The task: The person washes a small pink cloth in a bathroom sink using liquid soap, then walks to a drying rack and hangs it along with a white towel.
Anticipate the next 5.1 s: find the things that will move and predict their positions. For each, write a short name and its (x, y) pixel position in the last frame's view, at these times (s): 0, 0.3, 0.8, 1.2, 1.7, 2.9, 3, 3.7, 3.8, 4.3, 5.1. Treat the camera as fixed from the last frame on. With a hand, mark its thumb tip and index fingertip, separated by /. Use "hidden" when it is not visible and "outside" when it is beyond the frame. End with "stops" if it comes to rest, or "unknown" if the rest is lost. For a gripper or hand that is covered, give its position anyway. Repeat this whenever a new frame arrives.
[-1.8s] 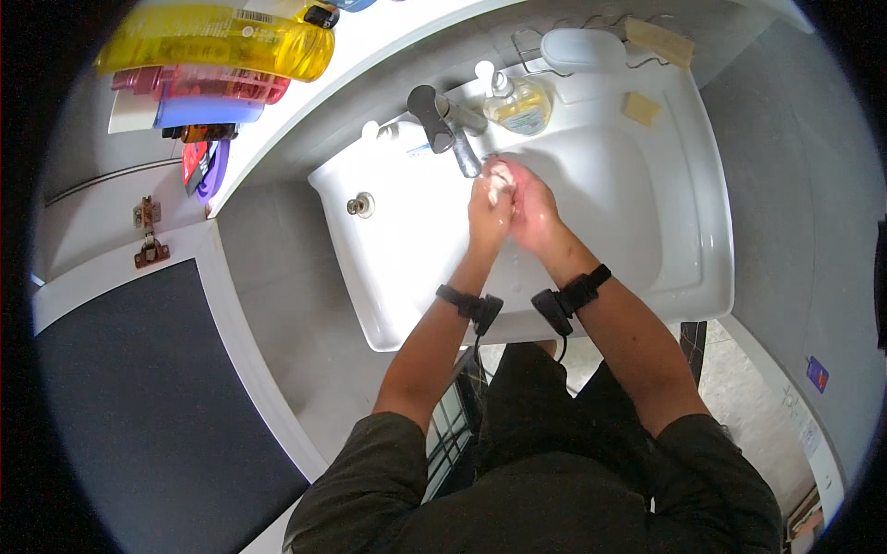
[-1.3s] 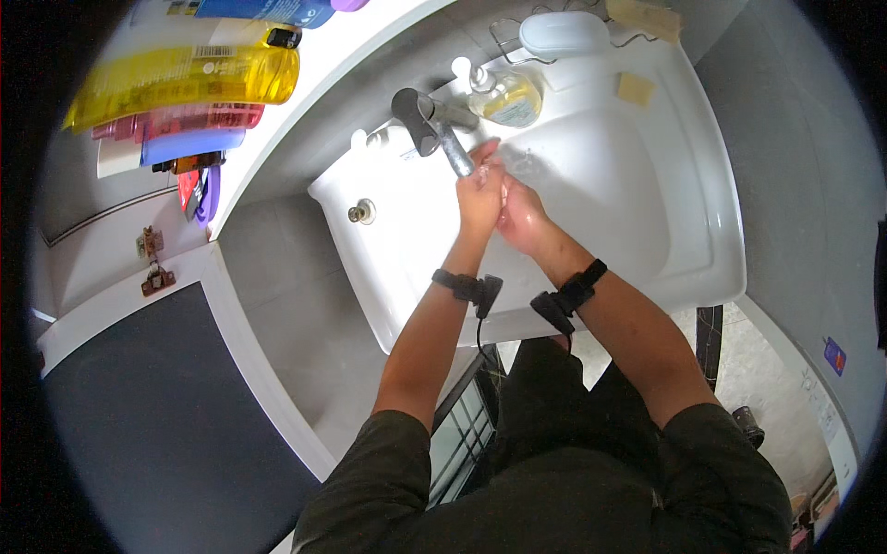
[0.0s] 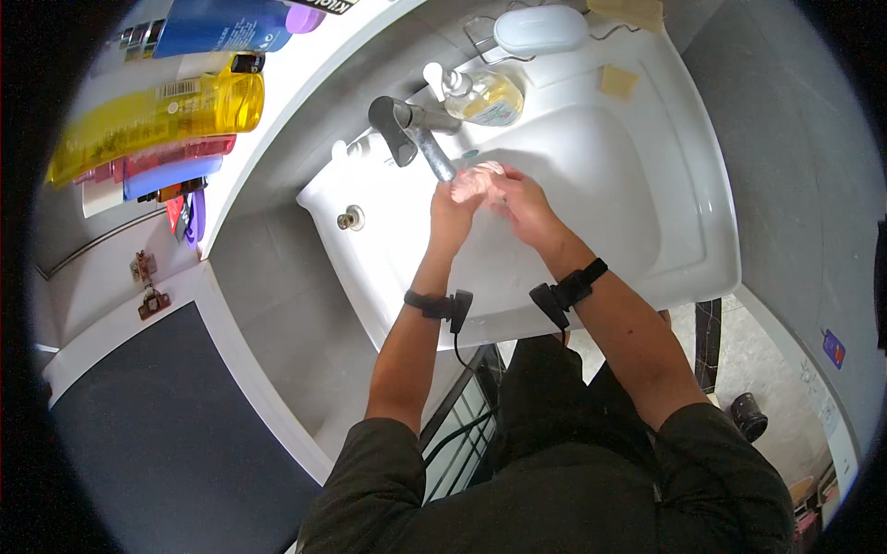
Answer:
small pink cloth: (477, 183) (471, 197) (473, 186) (468, 195) (450, 211) (461, 206) (462, 205) (471, 206) (472, 209) (468, 205) (466, 201)
left hand: (478, 197)/(471, 178) (474, 199)/(470, 192) (471, 203)/(460, 189) (441, 205)/(444, 196) (423, 205)/(436, 196) (446, 194)/(458, 184) (446, 195)/(457, 185) (436, 196)/(445, 185) (441, 189)/(450, 178) (458, 179)/(466, 179) (437, 188)/(454, 186)
right hand: (491, 172)/(480, 170) (477, 182)/(471, 176) (485, 173)/(469, 166) (483, 179)/(467, 175) (477, 184)/(471, 186) (475, 192)/(468, 196) (473, 195)/(467, 198) (487, 175)/(481, 180) (479, 189)/(470, 198) (467, 170)/(468, 183) (465, 177)/(468, 189)

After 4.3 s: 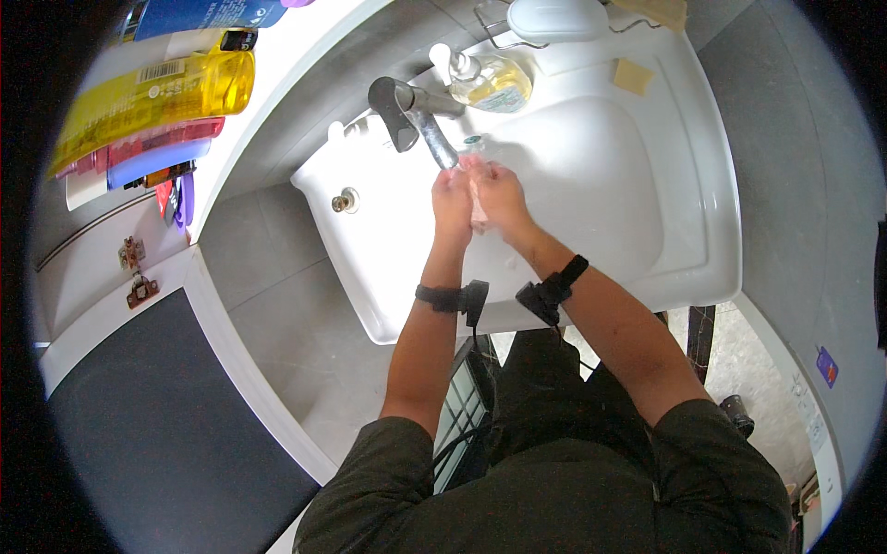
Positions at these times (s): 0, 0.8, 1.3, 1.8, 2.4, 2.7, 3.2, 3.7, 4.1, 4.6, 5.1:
small pink cloth: (475, 198) (474, 193) (481, 197) (480, 193) (467, 195) (461, 192) (371, 281) (353, 379) hidden hidden hidden
left hand: (467, 169)/(475, 169) (442, 178)/(461, 175) (469, 196)/(472, 185) (445, 174)/(460, 171) (447, 173)/(468, 169) (445, 178)/(463, 173) (366, 286)/(357, 271) (344, 365)/(337, 358) (363, 392)/(358, 383) (347, 367)/(336, 353) (365, 270)/(360, 248)
right hand: (477, 159)/(477, 173) (475, 167)/(476, 180) (494, 166)/(475, 166) (492, 154)/(483, 166) (466, 169)/(458, 167) (452, 175)/(459, 172) (374, 266)/(369, 266) (344, 359)/(340, 364) (363, 380)/(360, 381) (348, 354)/(342, 354) (373, 234)/(354, 251)

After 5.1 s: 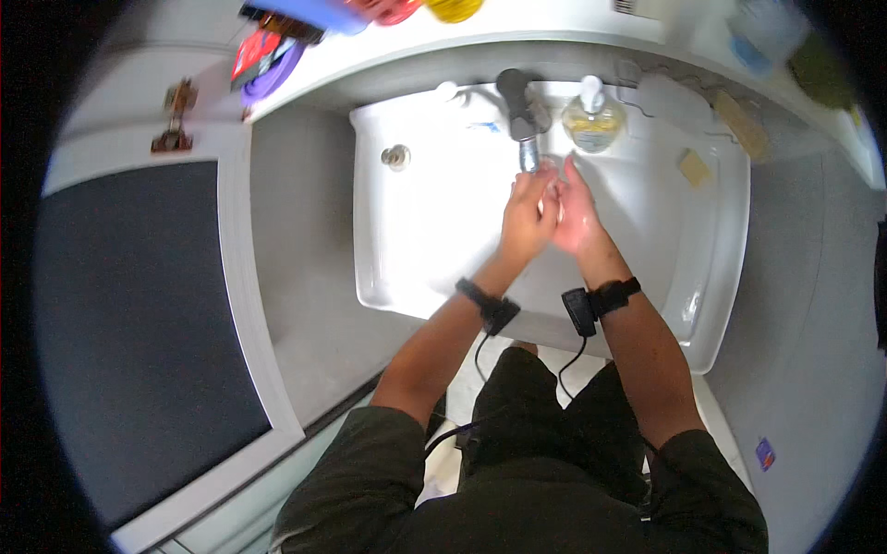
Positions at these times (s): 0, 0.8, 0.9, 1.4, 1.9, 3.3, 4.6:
small pink cloth: hidden (642, 174) (647, 178) (656, 188) (648, 199) (610, 168) (655, 181)
left hand: (550, 191)/(550, 171) (655, 179)/(657, 168) (652, 177)/(651, 166) (673, 187)/(668, 183) (657, 171)/(649, 180) (581, 173)/(576, 158) (662, 156)/(666, 164)
right hand: (560, 167)/(527, 173) (664, 174)/(638, 165) (660, 169)/(634, 163) (675, 175)/(655, 172) (662, 188)/(647, 180) (612, 143)/(598, 139) (689, 221)/(688, 207)

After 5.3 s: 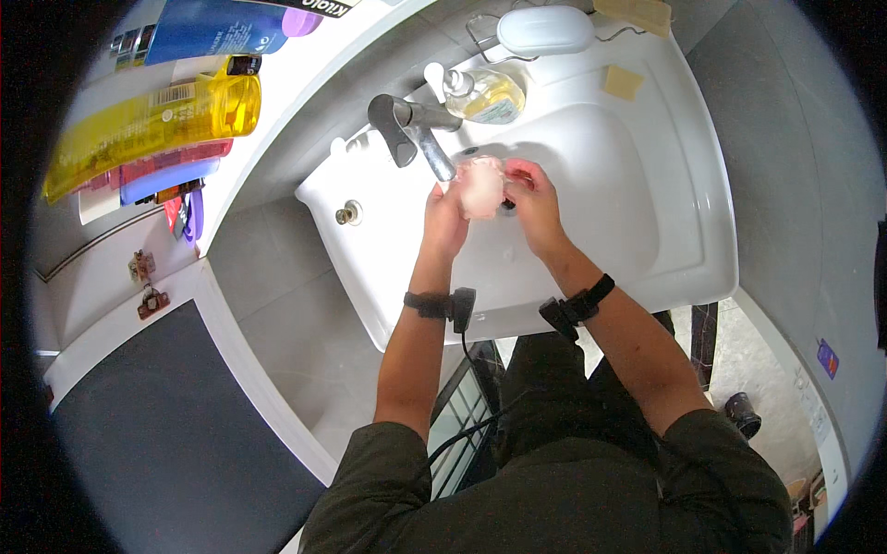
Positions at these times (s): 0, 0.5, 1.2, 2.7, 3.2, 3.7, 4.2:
small pink cloth: (480, 187) (469, 206) (484, 184) (467, 171) (463, 174) (479, 199) (483, 207)
left hand: (464, 175)/(476, 167) (442, 187)/(455, 182) (465, 165)/(482, 176) (485, 176)/(475, 184) (472, 179)/(469, 186) (452, 179)/(465, 168) (466, 189)/(475, 180)
right hand: (499, 187)/(496, 167) (472, 182)/(467, 184) (487, 158)/(486, 181) (477, 175)/(472, 183) (466, 176)/(465, 187) (479, 167)/(471, 180) (494, 178)/(480, 187)

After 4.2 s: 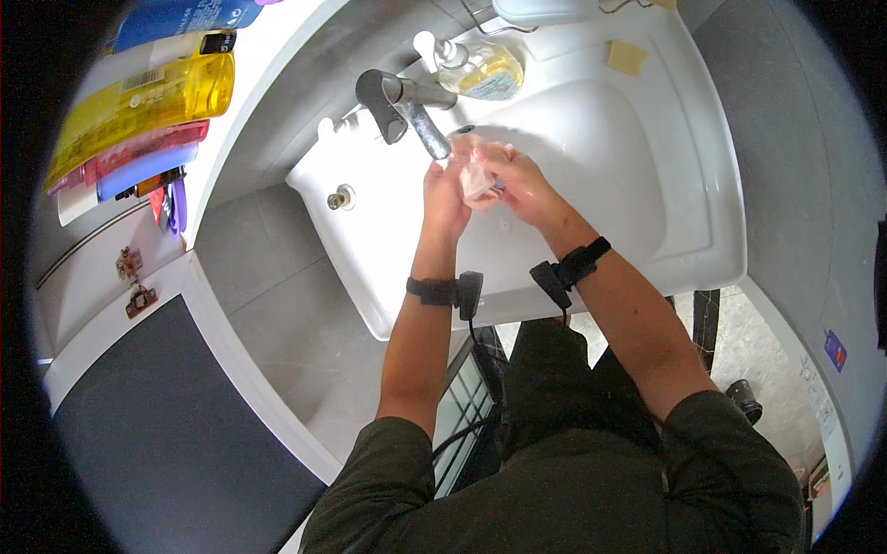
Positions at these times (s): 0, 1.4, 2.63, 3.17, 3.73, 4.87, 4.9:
small pink cloth: (477, 176) (470, 173) (448, 175) (441, 183) (454, 187) (422, 191) (423, 189)
left hand: (457, 156)/(467, 145) (467, 148)/(470, 142) (423, 159)/(429, 146) (413, 166)/(423, 158) (428, 165)/(441, 159) (410, 190)/(415, 172) (415, 191)/(417, 172)
right hand: (488, 142)/(473, 153) (477, 126)/(465, 133) (444, 156)/(438, 151) (444, 158)/(437, 161) (450, 150)/(445, 163) (419, 182)/(407, 183) (416, 189)/(408, 188)

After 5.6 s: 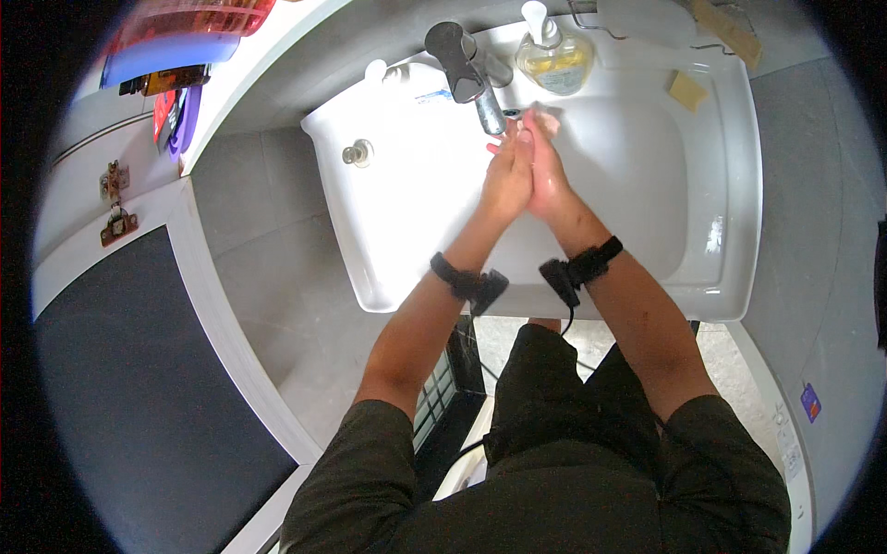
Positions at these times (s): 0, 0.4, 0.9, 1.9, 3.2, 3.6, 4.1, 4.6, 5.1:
small pink cloth: (538, 122) (524, 144) (375, 258) hidden hidden (399, 261) hidden hidden hidden
left hand: (507, 131)/(526, 130) (531, 184)/(524, 160) (347, 255)/(343, 233) (362, 255)/(365, 251) (485, 307)/(491, 309) (392, 269)/(387, 254) (332, 265)/(328, 253) (340, 290)/(339, 284) (345, 294)/(342, 284)
right hand: (530, 117)/(502, 122) (524, 114)/(499, 124) (366, 240)/(364, 238) (358, 244)/(341, 254) (482, 306)/(464, 301) (406, 251)/(398, 254) (344, 256)/(338, 268) (333, 268)/(323, 285) (334, 277)/(327, 292)

